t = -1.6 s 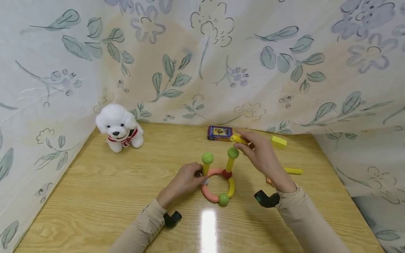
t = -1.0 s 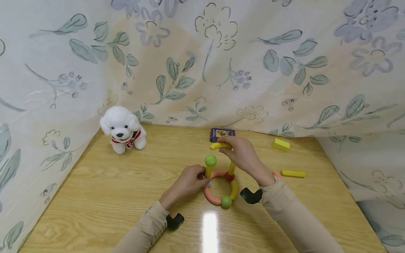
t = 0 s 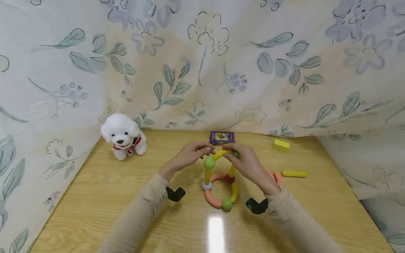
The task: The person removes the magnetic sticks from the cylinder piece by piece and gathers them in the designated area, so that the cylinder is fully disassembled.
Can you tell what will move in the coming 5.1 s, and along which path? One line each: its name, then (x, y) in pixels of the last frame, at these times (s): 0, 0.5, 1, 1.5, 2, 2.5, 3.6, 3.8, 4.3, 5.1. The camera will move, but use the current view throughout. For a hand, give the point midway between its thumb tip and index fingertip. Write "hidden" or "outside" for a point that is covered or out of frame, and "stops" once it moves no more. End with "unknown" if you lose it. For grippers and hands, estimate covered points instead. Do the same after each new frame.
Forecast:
yellow curved magnetic stick: (221, 153) (224, 154) (223, 153) (219, 152) (218, 153) (215, 154) (216, 154) (211, 154) (166, 173) (160, 172)
green magnetic ball: (209, 163) (209, 163) (209, 163) (214, 166) (218, 166) (217, 173) stops
yellow straight magnetic stick: (232, 170) (232, 170) (233, 171) (229, 162) (228, 160) (226, 161) stops
yellow straight magnetic stick: (208, 176) (208, 176) (207, 175) (214, 179) (218, 180) (217, 185) stops
red magnetic ball: (230, 179) (230, 179) (230, 178) (226, 169) (225, 168) (224, 172) stops
white magnetic ball: (206, 186) (206, 186) (206, 185) (214, 188) (218, 189) (217, 194) stops
green magnetic ball: (227, 204) (227, 204) (234, 196) (241, 189) (243, 183) (241, 189) stops
yellow curved magnetic stick: (235, 192) (235, 192) (234, 186) (236, 176) (236, 172) (235, 176) stops
pink curved magnetic stick: (212, 200) (212, 200) (211, 199) (227, 196) (232, 193) (231, 199) stops
left hand: (213, 151) (221, 153) (222, 153) (217, 155) (217, 156) (214, 158) (218, 157) (213, 155) (165, 175) (217, 185)
right hand: (223, 151) (241, 162) (222, 207) (240, 194) (232, 157) (226, 162) (229, 153) stops

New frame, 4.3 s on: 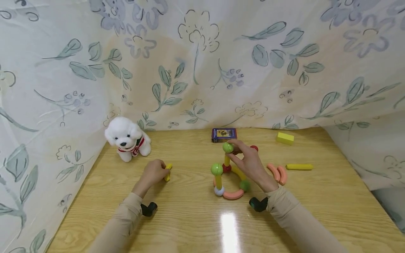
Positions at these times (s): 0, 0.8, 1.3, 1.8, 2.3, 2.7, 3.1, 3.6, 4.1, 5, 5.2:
green magnetic ball: (228, 148) (228, 147) (226, 146) (242, 135) (261, 147) (239, 134) stops
green magnetic ball: (217, 169) (217, 169) (217, 169) (217, 169) (217, 169) (217, 169) (219, 171) (219, 169) (211, 160) stops
yellow straight magnetic stick: (227, 160) (227, 160) (227, 160) (227, 160) (227, 160) (227, 160) (225, 158) (231, 159) (239, 172) (237, 171) (260, 167)
yellow straight magnetic stick: (218, 182) (218, 182) (218, 182) (218, 182) (218, 182) (218, 182) (219, 181) (218, 179) (212, 171) stops
red magnetic ball: (227, 168) (227, 168) (227, 168) (227, 168) (227, 168) (227, 168) (225, 167) (228, 170) (232, 182) (217, 183) (217, 183)
white magnetic ball: (219, 190) (219, 190) (219, 190) (219, 190) (219, 190) (219, 190) (220, 192) (218, 190) (212, 181) stops
green magnetic ball: (245, 185) (245, 185) (245, 185) (245, 185) (245, 185) (245, 185) (244, 184) (243, 189) (226, 204) stops
yellow curved magnetic stick: (238, 172) (238, 172) (238, 172) (238, 172) (238, 172) (238, 172) (236, 171) (240, 176) (237, 196) stops
pink curved magnetic stick: (234, 195) (234, 195) (234, 195) (234, 195) (234, 195) (234, 195) (234, 194) (230, 197) (213, 197) stops
pink curved magnetic stick: (215, 181) hidden hidden hidden hidden hidden hidden hidden (224, 176) stops
left hand: (167, 174) (217, 181) (219, 187) (218, 187) (218, 187) (219, 187) (221, 187) (220, 184) (214, 176) stops
right hand: (229, 149) (228, 147) (227, 147) (242, 137) (266, 145) (267, 143) (247, 169) (241, 192) (243, 184) (239, 176) (264, 168)

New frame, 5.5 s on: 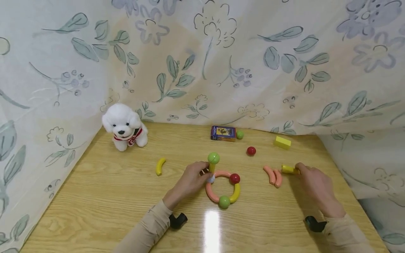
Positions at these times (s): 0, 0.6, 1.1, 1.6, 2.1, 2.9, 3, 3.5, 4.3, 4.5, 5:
green magnetic ball: (214, 158) (214, 158) (215, 157) (215, 158) (214, 157) (251, 154) (254, 162) (255, 164) (255, 166) (255, 166) (253, 169)
yellow straight magnetic stick: (290, 170) (303, 176) stops
yellow straight magnetic stick: (212, 169) (212, 169) (213, 169) (214, 169) (213, 169) (239, 168) (240, 173) stops
red magnetic ball: (235, 179) (235, 179) (235, 179) (235, 179) (235, 179) (223, 207) (218, 205) stops
white magnetic ball: (211, 179) (211, 179) (213, 178) (213, 179) (212, 179) (227, 180) stops
green magnetic ball: (224, 202) (224, 202) (212, 205) (212, 206) (212, 206) (204, 187) (204, 187) (202, 183) stops
yellow curved magnetic stick: (236, 193) (236, 193) (227, 205) (227, 206) (227, 206) (207, 202) (204, 198) stops
pink curved magnetic stick: (211, 195) (211, 195) (206, 192) (205, 193) (205, 193) (215, 178) stops
pink curved magnetic stick: (222, 174) (222, 174) (225, 178) (225, 180) (225, 180) (231, 195) stops
left hand: (214, 174) (214, 174) (215, 173) (216, 175) (208, 181) (208, 188) (207, 186) (205, 183) stops
right hand: (298, 172) (271, 175) (233, 191) (222, 164) (229, 174) (243, 185) (249, 178) (260, 159) (254, 165) (253, 166) (252, 172)

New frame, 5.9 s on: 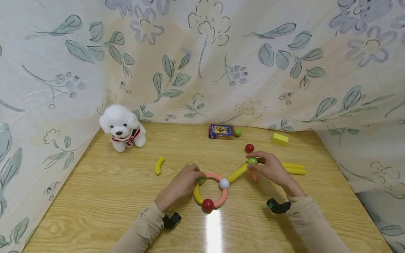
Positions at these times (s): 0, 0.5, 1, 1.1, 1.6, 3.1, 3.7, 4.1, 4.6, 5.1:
green magnetic ball: (252, 162) (251, 160) (242, 161) (238, 163) (230, 173) (234, 161) (232, 161) (234, 160) (236, 159) (251, 151)
yellow straight magnetic stick: (238, 174) (238, 173) (232, 176) (230, 179) (226, 184) (230, 173) stops
red magnetic ball: (208, 205) (208, 205) (205, 207) (203, 207) (201, 208) (220, 206) stops
white magnetic ball: (224, 183) (224, 183) (224, 187) (224, 188) (224, 192) (228, 180) stops
yellow curved magnetic stick: (197, 195) (198, 195) (196, 195) (196, 196) (195, 198) (205, 199) stops
pink curved magnetic stick: (221, 200) (222, 199) (220, 202) (219, 204) (217, 207) (230, 195) stops
pink curved magnetic stick: (254, 175) (260, 153) (267, 133) stops
right hand: (249, 162) (248, 160) (237, 161) (233, 163) (225, 176) (233, 162) (232, 162) (233, 160) (235, 160) (252, 151)

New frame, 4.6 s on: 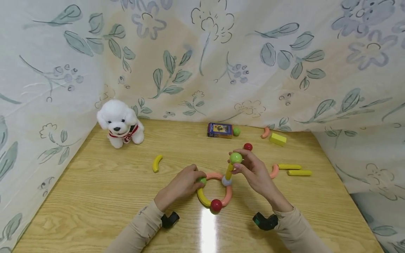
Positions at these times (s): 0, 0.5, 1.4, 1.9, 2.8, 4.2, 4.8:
green magnetic ball: (236, 158) (251, 151) (262, 150) stops
yellow straight magnetic stick: (230, 171) (230, 171) (230, 171) (230, 171) (232, 167) (303, 178) (303, 178)
red magnetic ball: (216, 205) (216, 205) (216, 205) (216, 205) (216, 205) (215, 205) (214, 197)
white magnetic ball: (227, 181) (227, 181) (227, 181) (227, 181) (227, 181) (225, 180) (237, 185)
green magnetic ball: (202, 181) (202, 181) (202, 181) (202, 181) (202, 181) hidden (217, 171)
yellow curved magnetic stick: (202, 198) (202, 198) (202, 198) (202, 198) (202, 198) (205, 200) (209, 177)
pink curved magnetic stick: (215, 176) (215, 176) (215, 176) (215, 176) (215, 176) (215, 175) (230, 176)
pink curved magnetic stick: (228, 195) (228, 195) (228, 195) (228, 195) (228, 195) (227, 195) (220, 202)
left hand: (206, 182) (206, 182) (205, 182) (206, 182) (205, 181) (213, 188) (216, 202)
right hand: (235, 159) (251, 151) (262, 149) (234, 171) (234, 172) (242, 189) (225, 204)

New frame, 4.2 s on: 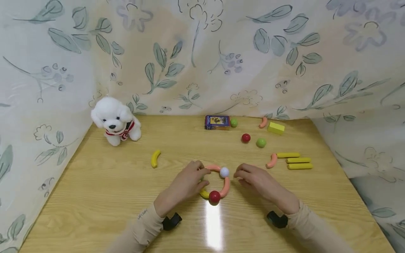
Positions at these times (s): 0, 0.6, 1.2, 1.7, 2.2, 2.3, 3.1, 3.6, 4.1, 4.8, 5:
red magnetic ball: (215, 197) (213, 190) (212, 192) (208, 187) (205, 176) (206, 173) (209, 172) (205, 141) (200, 137) stops
white magnetic ball: (224, 172) (235, 177) (235, 177) (235, 178) (227, 195) (221, 200) (220, 206) stops
green magnetic ball: hidden (215, 164) (214, 165) (214, 163) (227, 169) (230, 176) hidden hidden hidden hidden (237, 180)
yellow curved magnetic stick: (204, 193) (208, 170) (207, 171) (205, 170) (214, 166) (218, 168) (220, 172) (224, 173) stops
pink curved magnetic stick: (213, 168) (228, 168) (227, 169) (228, 166) (233, 178) (232, 180) (231, 201) (235, 200) (235, 200) (229, 204) (228, 204)
pink curved magnetic stick: (226, 187) (219, 194) (220, 195) (229, 191) (212, 195) (207, 194) (207, 196) (207, 196) (207, 196) (212, 200) (212, 200)
left hand: (212, 180) (215, 194) (214, 193) (212, 187) (207, 177) (208, 175) (211, 173) (207, 142) (201, 138) (214, 197) (214, 202)
right hand: (240, 180) (224, 195) (225, 197) (235, 181) (227, 198) (222, 202) (229, 177) (232, 176) (231, 176) (230, 198) (229, 205)

